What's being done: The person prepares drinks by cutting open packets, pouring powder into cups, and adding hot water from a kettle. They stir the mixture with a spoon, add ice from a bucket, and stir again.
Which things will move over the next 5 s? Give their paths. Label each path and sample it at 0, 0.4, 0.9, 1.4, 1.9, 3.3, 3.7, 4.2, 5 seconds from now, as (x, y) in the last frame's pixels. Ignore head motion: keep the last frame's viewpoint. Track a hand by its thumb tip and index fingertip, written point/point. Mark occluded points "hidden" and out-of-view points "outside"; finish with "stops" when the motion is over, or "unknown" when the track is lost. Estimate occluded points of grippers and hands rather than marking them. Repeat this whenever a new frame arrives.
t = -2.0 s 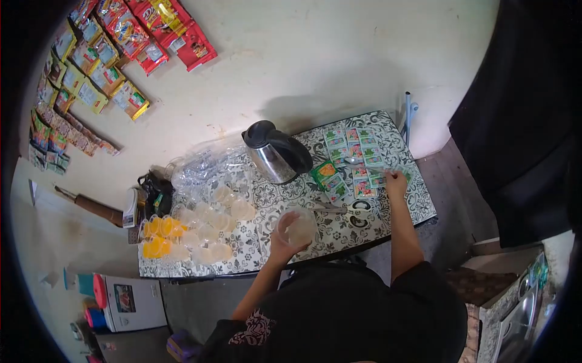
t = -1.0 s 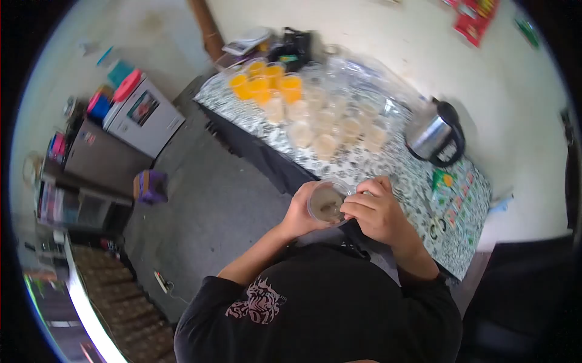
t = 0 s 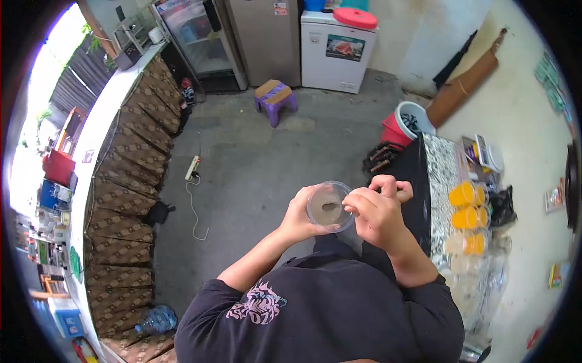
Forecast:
clear plastic cup with pale drink: (330, 206) (340, 102) (327, 43) (330, 17) (367, 13) (427, 55) (423, 76) (424, 91) (424, 105)
metal spoon: (338, 206) (351, 83) (332, 28) (332, 3) (369, 3) (429, 45) (429, 66) (419, 114) hidden
left hand: (336, 226)/(330, 188) (352, 118)/(341, 91) (336, 51)/(331, 40) (334, 22)/(337, 15) (370, 17)/(372, 12) (423, 55)/(431, 57) (420, 77)/(426, 77) (421, 93)/(428, 92) (420, 107)/(429, 105)
right hand: (351, 206)/(348, 206) (358, 84)/(358, 81) (338, 30)/(337, 28) (337, 3)/(334, 1) (376, 4)/(374, 1) (420, 44)/(423, 42) (424, 65)/(425, 65) (422, 117)/(422, 118) (414, 139)/(414, 139)

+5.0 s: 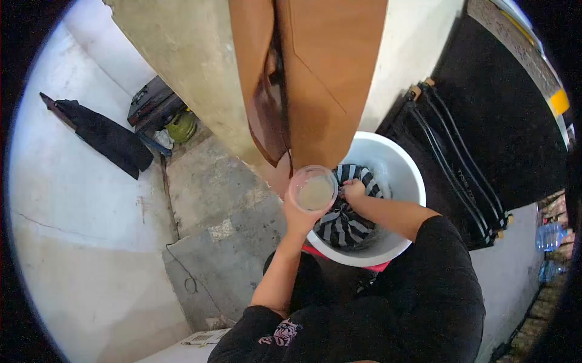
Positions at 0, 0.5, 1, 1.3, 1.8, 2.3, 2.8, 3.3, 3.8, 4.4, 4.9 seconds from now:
clear plastic cup with pale drink: (314, 190) (325, 193) (321, 195) (322, 194) (324, 193) (321, 192) (315, 195) (321, 193) stops
metal spoon: hidden hidden (363, 181) (379, 156) (339, 176) (355, 193) (351, 191) (348, 190) (363, 175) (378, 150) (352, 153)
left hand: (330, 202)/(304, 171) (337, 207)/(318, 176) (337, 210)/(314, 178) (335, 208)/(313, 179) (335, 210)/(317, 182) (334, 206)/(312, 180) (331, 207)/(307, 180) (334, 206)/(312, 177) (334, 204)/(312, 177) (336, 210)/(317, 180) (334, 211)/(315, 183)
right hand: (345, 186)/(344, 185) (348, 179)/(345, 183) (383, 162)/(379, 165) (401, 129)/(396, 131) (351, 141)/(348, 144) (359, 176)/(359, 174) (345, 183)/(345, 183) (355, 173)/(352, 175) (373, 160)/(370, 164) (396, 118)/(391, 121) (379, 121)/(373, 123)

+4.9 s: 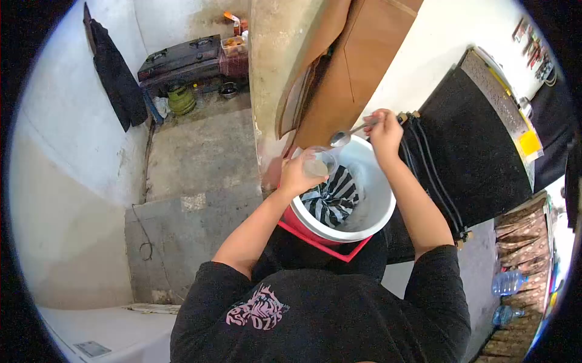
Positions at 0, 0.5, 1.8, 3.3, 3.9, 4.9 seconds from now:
metal spoon: (353, 132) hidden (363, 144) hidden hidden hidden
right hand: (377, 113)/(373, 114) (326, 173)/(324, 172) (385, 121)/(379, 124) unknown

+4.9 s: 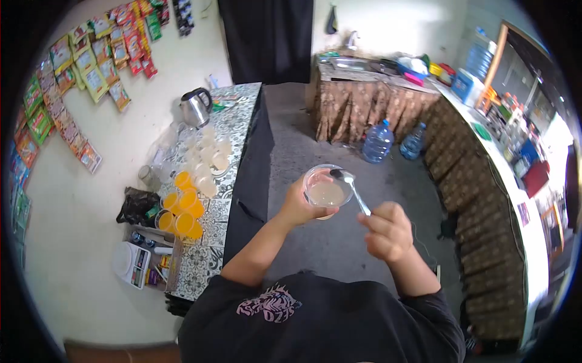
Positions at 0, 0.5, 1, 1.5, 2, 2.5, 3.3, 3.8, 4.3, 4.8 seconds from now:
clear plastic cup with pale drink: (326, 190) (321, 124) (300, 104) (237, 122) (222, 133) stops
metal spoon: (355, 191) (336, 135) (317, 105) (284, 88) (254, 90) (244, 102) hidden hidden hidden (245, 91)
clear plastic cup: hidden hidden hidden hidden hidden hidden hidden hidden (210, 79) (241, 71)
left hand: (336, 211)/(326, 172) (332, 134)/(313, 114) (311, 106)/(291, 100) (243, 115)/(230, 121) (226, 122)/(220, 135) (235, 113)/(237, 115) (212, 95)/(212, 91) (218, 115)/(210, 106) (232, 85)/(216, 86) (249, 82)/(234, 82)
right hand: (363, 230)/(370, 235) (354, 145)/(355, 144) (334, 98)/(334, 97) (298, 81)/(294, 81) (266, 79)/(262, 81) (250, 87)/(248, 89) (227, 90)/(224, 90) (186, 130)/(174, 126) (221, 83)/(218, 82) (246, 70)/(237, 74)

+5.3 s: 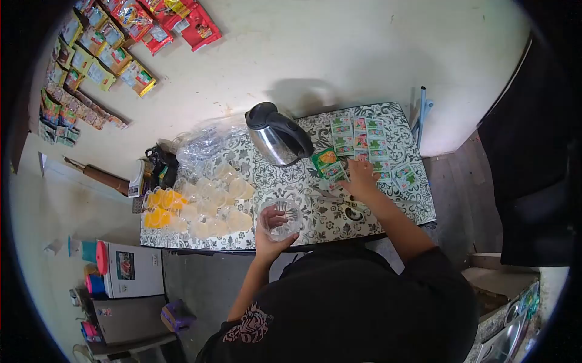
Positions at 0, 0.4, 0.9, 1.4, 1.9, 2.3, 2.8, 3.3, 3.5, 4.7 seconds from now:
clear plastic cup: (280, 219) (292, 212) (283, 214) stops
light green drink powder sachet: (335, 172) (335, 168) (299, 196) (279, 207) (286, 207) (286, 208) (290, 204) (288, 204) (286, 204) (288, 198)
left hand: (297, 237)/(274, 206) (303, 228)/(280, 203) (293, 235)/(259, 208) (277, 212)/(273, 205) (278, 211)/(272, 204) (279, 212)/(273, 205) (282, 209)/(277, 203) (280, 208)/(275, 200) (280, 207)/(276, 200) (277, 204)/(273, 197)
right hand: (338, 185)/(349, 165) (341, 177)/(350, 173) (301, 194)/(302, 186) (277, 209)/(271, 199) (296, 210)/(295, 205) (295, 209)/(294, 204) (299, 206)/(298, 200) (297, 207)/(295, 199) (286, 209)/(290, 181) (284, 205)/(287, 187)

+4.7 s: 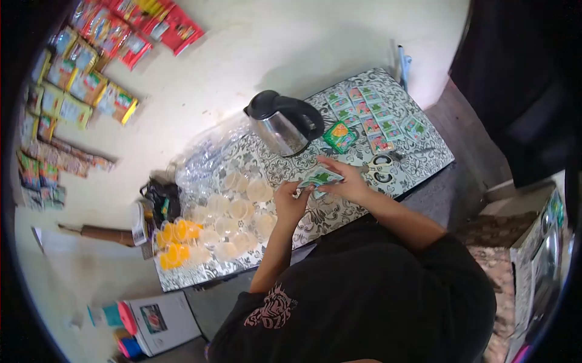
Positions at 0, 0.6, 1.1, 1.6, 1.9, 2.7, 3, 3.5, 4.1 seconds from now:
clear plastic cup: (319, 192) (319, 192) (319, 192) (319, 192) (319, 192) (316, 193) (309, 197) stops
light green drink powder sachet: (319, 178) (316, 187) (313, 179) (413, 119) (412, 128) hidden hidden hidden hidden
steel electric kettle with black handle: (283, 123) (283, 123) (283, 123) (283, 123) (283, 123) (273, 126) (272, 107) (357, 184) (340, 204)
left hand: (311, 187)/(304, 182) (307, 188)/(306, 191) (303, 181)/(300, 179) (299, 197)/(283, 185) (327, 215)/(281, 203) (325, 207)/(304, 192) (321, 206)/(300, 193) stops
right hand: (321, 184)/(318, 165) (327, 182)/(313, 175) (328, 179)/(316, 174) (418, 116)/(420, 109) (417, 129)/(418, 122) (278, 100)/(286, 114) (290, 59)/(294, 81) (351, 142)/(383, 159) (311, 178)/(353, 179)

